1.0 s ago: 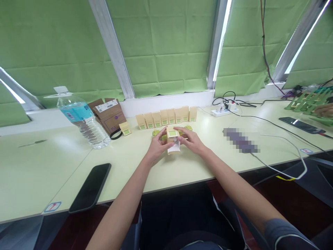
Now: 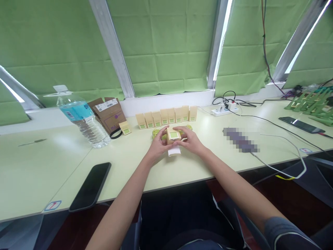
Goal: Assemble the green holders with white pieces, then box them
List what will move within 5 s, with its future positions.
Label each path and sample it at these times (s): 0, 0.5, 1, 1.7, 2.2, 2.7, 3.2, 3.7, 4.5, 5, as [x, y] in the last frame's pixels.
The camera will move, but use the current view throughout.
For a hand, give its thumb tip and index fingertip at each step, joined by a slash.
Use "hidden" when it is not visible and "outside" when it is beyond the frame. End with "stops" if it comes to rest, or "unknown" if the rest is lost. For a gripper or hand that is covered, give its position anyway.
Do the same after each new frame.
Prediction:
small tan cardboard box with green label: [174, 138] [168, 136] [170, 138] [171, 137] [171, 136] [172, 138] [172, 138] [171, 136] [139, 125] [134, 132]
left hand: [176, 145]/[168, 125] [172, 140]/[163, 124] [172, 140]/[170, 130] [168, 136]/[170, 130] [174, 142]/[172, 133] [174, 142]/[174, 134] [174, 141]/[173, 132] [173, 141]/[169, 127] [140, 126]/[134, 122] [134, 133]/[130, 127]
right hand: [174, 143]/[173, 129] [174, 154]/[171, 129] [174, 145]/[172, 133] [176, 139]/[175, 138] [175, 141]/[173, 127] [174, 142]/[172, 132] [174, 141]/[173, 132] [173, 145]/[174, 128] [177, 138]/[174, 130] [178, 137]/[174, 132]

